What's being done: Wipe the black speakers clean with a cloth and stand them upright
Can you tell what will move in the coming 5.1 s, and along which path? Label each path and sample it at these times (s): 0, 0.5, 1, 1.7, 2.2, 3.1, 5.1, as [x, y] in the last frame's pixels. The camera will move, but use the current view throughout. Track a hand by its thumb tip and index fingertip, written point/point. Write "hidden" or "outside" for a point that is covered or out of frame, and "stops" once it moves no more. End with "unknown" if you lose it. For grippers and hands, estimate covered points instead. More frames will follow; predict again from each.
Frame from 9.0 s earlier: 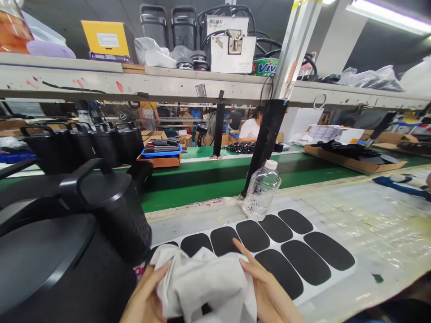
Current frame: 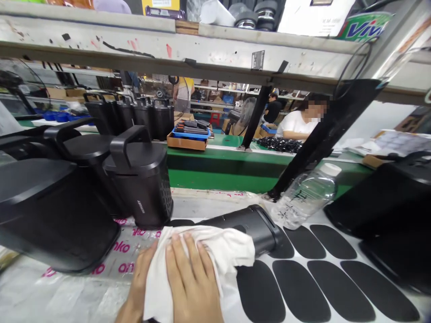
black speaker with handle: hidden [230, 265] [225, 272] [235, 280] [217, 262] [231, 261] [260, 269]
white cloth: [202, 260] [279, 215] [290, 260] [336, 279] [278, 238] [296, 240] [316, 306]
right hand: [180, 279]/[174, 245] [284, 216]/[275, 212] [288, 277]/[289, 243] [334, 257]/[320, 266] [269, 241]/[261, 225] [290, 235]/[274, 233] [317, 254]/[312, 261]

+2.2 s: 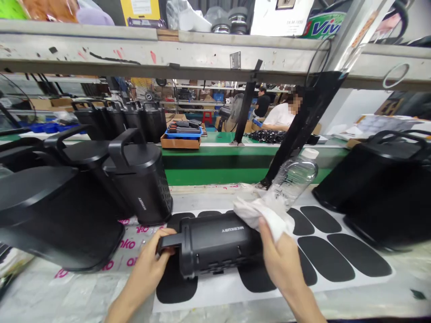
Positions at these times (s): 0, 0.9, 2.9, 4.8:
black speaker with handle: [215, 244] [228, 241] [254, 244] [181, 208]
white cloth: [266, 215] [284, 217] [305, 273] [238, 217]
left hand: [172, 242]/[176, 238] [160, 227]/[167, 256] [199, 237]/[201, 222] [183, 210]/[157, 172]
right hand: [258, 218]/[252, 207] [278, 214]/[266, 215] [303, 228]/[301, 237] [245, 191]/[233, 189]

